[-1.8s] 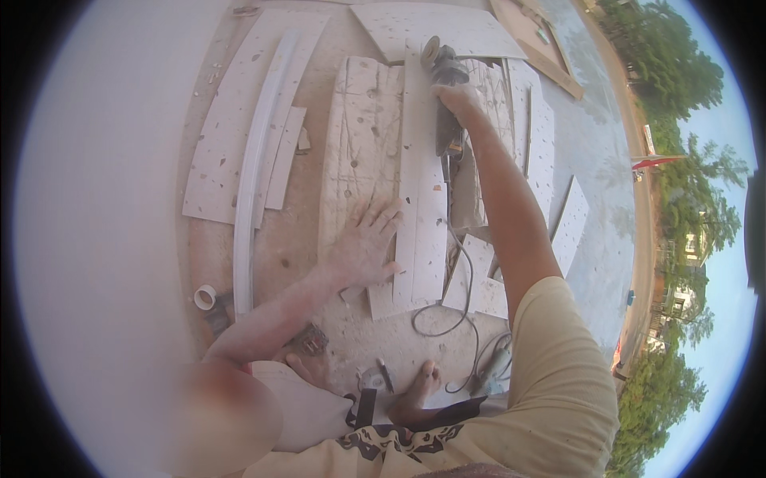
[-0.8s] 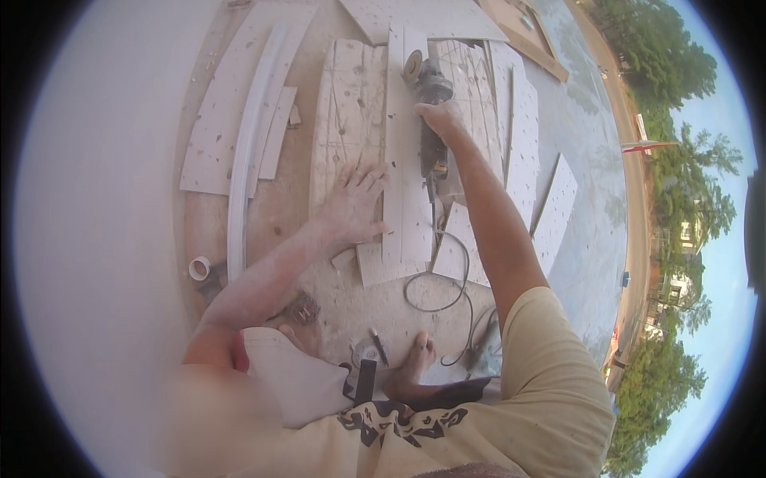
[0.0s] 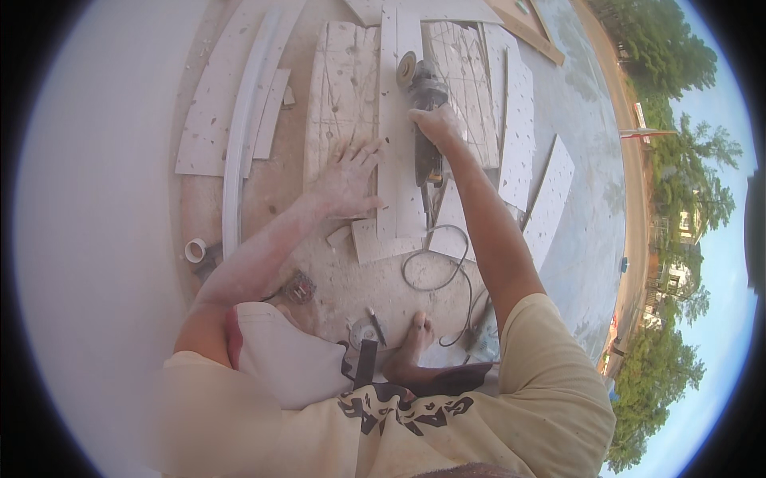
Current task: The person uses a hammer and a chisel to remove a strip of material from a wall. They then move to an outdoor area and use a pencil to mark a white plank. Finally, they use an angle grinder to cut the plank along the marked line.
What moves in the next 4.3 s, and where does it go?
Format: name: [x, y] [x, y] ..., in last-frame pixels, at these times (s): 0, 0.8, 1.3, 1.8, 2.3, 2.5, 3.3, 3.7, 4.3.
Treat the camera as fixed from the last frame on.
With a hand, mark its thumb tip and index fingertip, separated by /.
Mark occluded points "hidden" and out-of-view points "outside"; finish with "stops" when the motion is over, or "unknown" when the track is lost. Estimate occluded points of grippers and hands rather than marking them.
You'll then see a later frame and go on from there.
black corded angle grinder: [429, 116] [431, 144] [430, 161] [431, 178] [431, 195] [432, 203] [431, 223] [431, 232] [431, 251]
right hand: [414, 115]/[429, 118] [416, 145]/[428, 141] [413, 164]/[436, 159] [414, 182]/[435, 169] [415, 202]/[432, 186] [415, 207]/[430, 195] [416, 230]/[435, 219] [416, 242]/[437, 229] [416, 260]/[438, 246]

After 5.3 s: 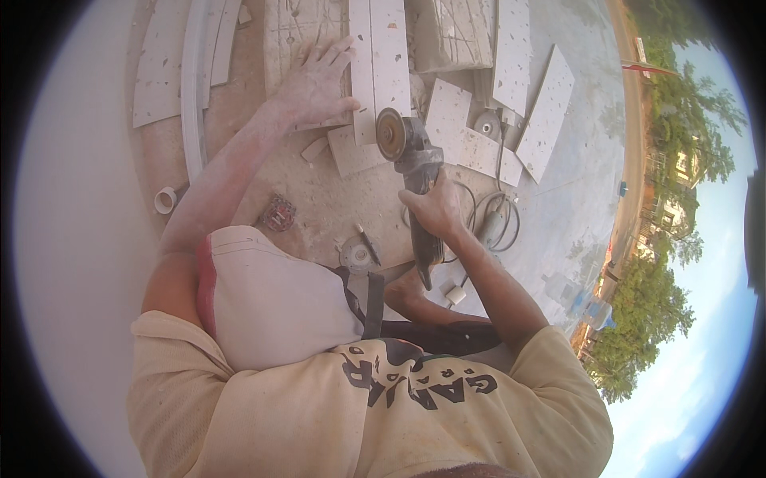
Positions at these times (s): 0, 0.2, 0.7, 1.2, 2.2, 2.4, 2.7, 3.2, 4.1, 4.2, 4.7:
black corded angle grinder: [421, 183] [422, 186] [422, 193] [421, 192] [420, 181] [421, 180] [420, 179] [421, 170] [419, 169] [419, 169] [419, 161]
right hand: [407, 193]/[430, 173] [408, 196]/[431, 174] [410, 204]/[432, 183] [409, 201]/[430, 181] [407, 193]/[429, 172] [408, 192]/[430, 172] [407, 191]/[429, 172] [406, 181]/[427, 166] [405, 181]/[428, 165] [405, 180]/[428, 164] [404, 173]/[427, 156]

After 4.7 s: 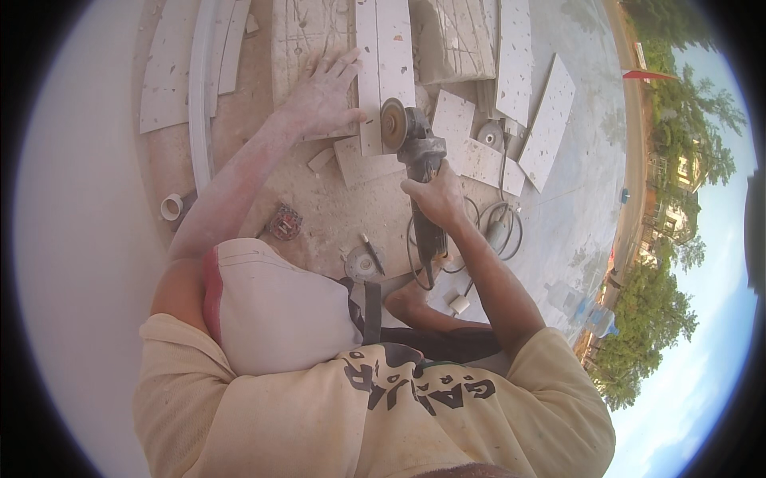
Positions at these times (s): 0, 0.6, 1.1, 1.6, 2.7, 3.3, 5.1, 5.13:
black corded angle grinder: [424, 172] [423, 168] [423, 166] [424, 158] [426, 146] [423, 144] [422, 118] [422, 118]
right hand: [409, 183]/[432, 167] [409, 179]/[431, 164] [408, 178]/[431, 164] [409, 169]/[430, 154] [408, 156]/[431, 143] [407, 153]/[429, 142] [406, 125]/[427, 116] [407, 124]/[426, 116]

